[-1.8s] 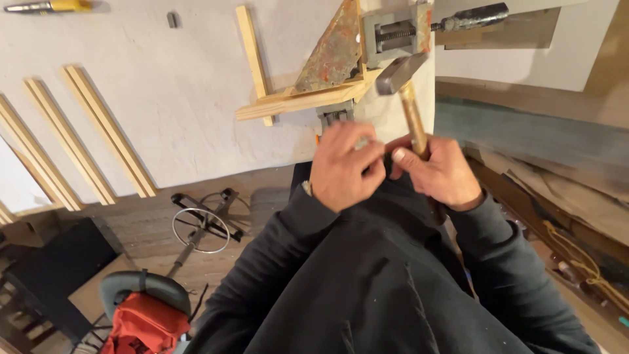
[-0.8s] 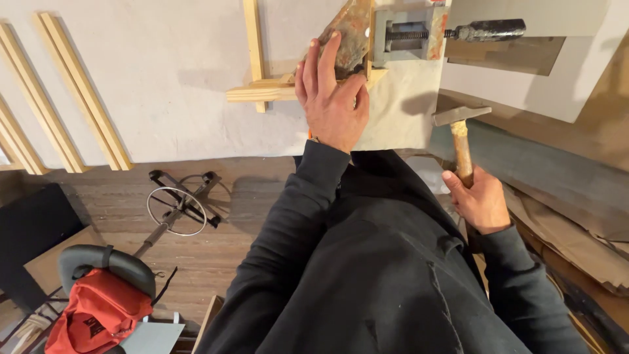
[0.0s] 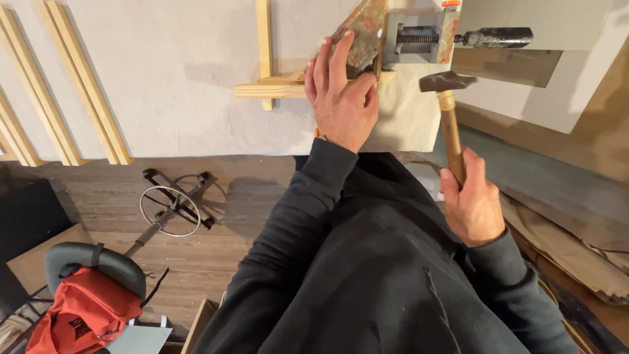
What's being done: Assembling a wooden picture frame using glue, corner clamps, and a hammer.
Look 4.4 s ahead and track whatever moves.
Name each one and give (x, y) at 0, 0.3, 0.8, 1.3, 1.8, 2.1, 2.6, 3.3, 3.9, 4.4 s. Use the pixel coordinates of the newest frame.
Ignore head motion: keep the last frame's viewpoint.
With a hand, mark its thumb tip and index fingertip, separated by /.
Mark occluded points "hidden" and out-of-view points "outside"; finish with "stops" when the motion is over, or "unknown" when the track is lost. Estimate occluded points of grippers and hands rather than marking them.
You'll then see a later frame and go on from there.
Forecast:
hammer with wooden handle: (451, 133) (436, 132) (414, 120) (422, 121) (423, 122) (417, 123) (414, 122) (438, 127) (433, 154) (404, 136)
left hand: (370, 84)/(368, 88) (369, 85)/(367, 88) (368, 85)/(366, 86) (367, 82)/(366, 83) (366, 84)/(366, 87) (366, 85)/(365, 85) (365, 85)/(366, 86) (369, 83)/(369, 85) (372, 45)/(353, 12) (373, 39)/(365, 9)
right hand: (445, 173)/(463, 150) (432, 169)/(450, 145) (415, 159)/(430, 133) (421, 158)/(439, 131) (423, 160)/(441, 135) (418, 160)/(434, 135) (416, 160)/(431, 135) (422, 164)/(447, 138) (412, 202)/(422, 185) (388, 198)/(411, 171)

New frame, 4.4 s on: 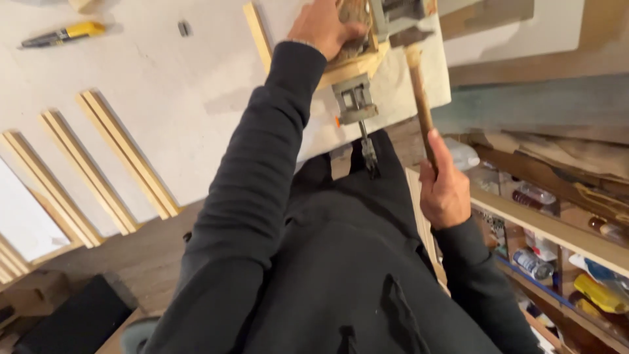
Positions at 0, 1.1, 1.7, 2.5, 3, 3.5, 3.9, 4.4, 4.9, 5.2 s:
hammer with wooden handle: (422, 98) (423, 101) (414, 96) (309, 98) (197, 147) (207, 163) stops
grey metal corner clamp: (374, 51) (374, 51) (374, 51) (374, 51) (374, 51) (394, 60) (394, 81) (390, 94) (388, 97) (393, 95)
paint-stained triangular block: (354, 22) (349, 22) (352, 21) (375, 54) stops
left hand: (364, 24)/(348, 1) (362, 29)/outside (362, 29)/outside (330, 119)/(319, 87) (211, 153)/(186, 136) (384, 166)/(366, 149) (348, 164)/(332, 160) (335, 169)/(330, 167) (339, 183)/(327, 175) (322, 180)/(316, 177)
right hand: (425, 161)/(439, 127) (418, 166)/(429, 142) (411, 158)/(422, 133) (360, 194)/(360, 172) (446, 119)/(443, 108) (485, 22)/outside (473, 93)/(489, 86) (470, 109)/(485, 101) (479, 116)/(495, 89) (509, 90)/(488, 114)

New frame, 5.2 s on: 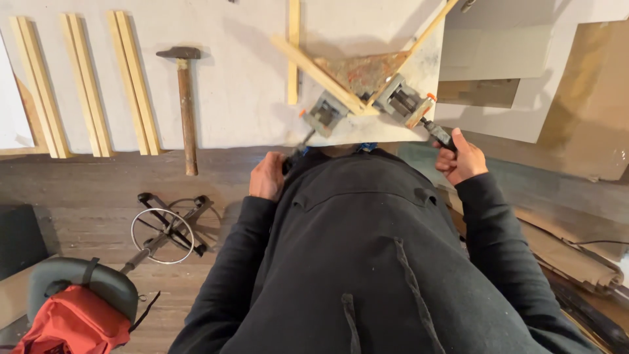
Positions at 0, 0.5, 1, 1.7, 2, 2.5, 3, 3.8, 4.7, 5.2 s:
grey metal corner clamp: (366, 102) (358, 99) (358, 97) (354, 96) (354, 93) (353, 95) (361, 89) (359, 83) (348, 86) (348, 86)
paint-stained triangular block: (364, 72) (364, 72) (364, 72) (364, 72) (364, 72) (351, 67) (342, 26) stops
L-shaped wooden frame piece: (421, 41) (421, 41) (421, 41) (421, 41) (421, 41) (421, 41) (421, 41) (465, 6) (369, 43) (355, 53)
left hand: (284, 160)/(279, 156) (271, 146)/(283, 159) (273, 150)/(285, 163) (312, 132)/(284, 111) (339, 113)/(310, 85) (336, 117)/(310, 88) (337, 117)/(310, 89) (349, 112)/(311, 69) (318, 158)/(317, 144) (311, 165)/(310, 152)
right hand: (454, 130)/(435, 146) (444, 135)/(441, 135) (445, 136)/(442, 132) (389, 115)/(412, 82) (369, 102)/(391, 68) (358, 95)/(371, 33) (383, 46)/(385, 5) (425, 29)/(418, 20) (383, 70)/(366, 69) (398, 51)/(360, 70)

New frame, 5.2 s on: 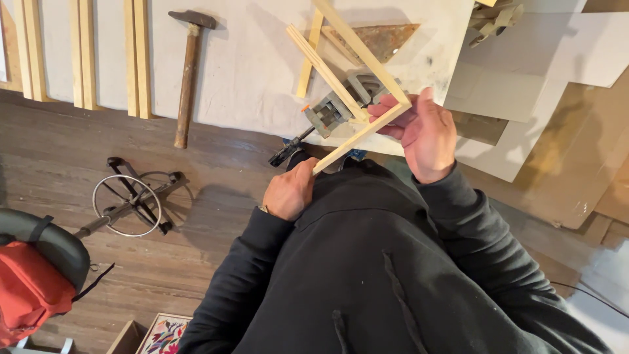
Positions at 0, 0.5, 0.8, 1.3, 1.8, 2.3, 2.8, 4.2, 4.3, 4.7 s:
hammer with wooden handle: (189, 77) (189, 77) (189, 77) (189, 77) (189, 77) (189, 77) (189, 77) (189, 77) (200, 92) (197, 29)
L-shaped wooden frame piece: (385, 79) (303, 320) (222, 270) (88, 265) outside outside (35, 149) (131, 40) stops
grooved mitered wooden frame piece: (326, 73) (326, 73) (326, 73) (326, 73) (326, 73) (326, 73) (326, 73) (326, 73) (326, 73) (317, 81)
left hand: (312, 174)/(315, 161) (319, 216)/(311, 196) (300, 238)/(274, 221) (165, 226)/(129, 191) outside (15, 304)/outside (113, 227)/(82, 194) (173, 111)/(164, 94) (212, 109)/(211, 91) (315, 98)/(332, 85)
right hand: (431, 91)/(388, 97) (299, 275)/(269, 256) (299, 289)/(282, 295) (221, 305)/(201, 300) (72, 262)/(33, 249) (77, 264)/(58, 249) (92, 206)/(75, 196) (286, 175)/(287, 176) (308, 174)/(311, 180) (384, 151)/(409, 132)

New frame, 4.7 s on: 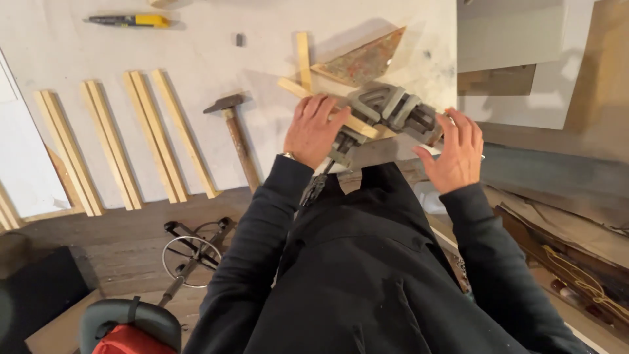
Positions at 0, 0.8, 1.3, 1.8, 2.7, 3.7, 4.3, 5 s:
grey metal corner clamp: (378, 116) (376, 105) (373, 99) stops
grooved mitered wooden frame piece: (329, 108) (334, 119) (303, 122) stops
yellow and black utility knife: (128, 21) (128, 21) (122, 15) (346, 160) (426, 143) (400, 137) (415, 131) (417, 136)
left hand: (334, 126)/(346, 110) (346, 128)/(354, 109) (131, 33)/(129, 8) (335, 165)/(352, 150) (340, 133)/(346, 108) (342, 132)/(351, 107) stops
right hand: (414, 149)/(433, 124) (419, 106)/(417, 66) (442, 172)/(446, 168) (347, 172)/(363, 138) (403, 129)/(411, 117) (378, 116)/(391, 115) (383, 115)/(398, 112) (387, 119)/(404, 118)

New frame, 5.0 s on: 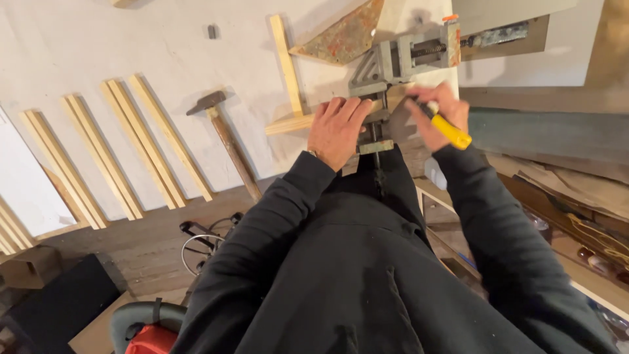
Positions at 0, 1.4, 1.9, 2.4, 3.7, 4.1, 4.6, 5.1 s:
paint-stained triangular block: (344, 37) (344, 37) (344, 37) (344, 37) (344, 37) (360, 24) (257, 3) (244, 10)
long wooden frame piece: hidden hidden hidden hidden (416, 39) (410, 42) (397, 37) (396, 50)
yellow and black utility knife: (440, 122) (300, 88) hidden hidden hidden hidden hidden hidden
left hand: (361, 128)/(368, 102) (255, 173)/(263, 190) (232, 200)/(244, 211) (241, 194)/(259, 198) (303, 162)/(295, 145) (352, 58)/(332, 1) (260, 4)/outside (294, 74)/(275, 45)
right hand: (406, 107)/(425, 104) (303, 125)/(311, 124) unknown

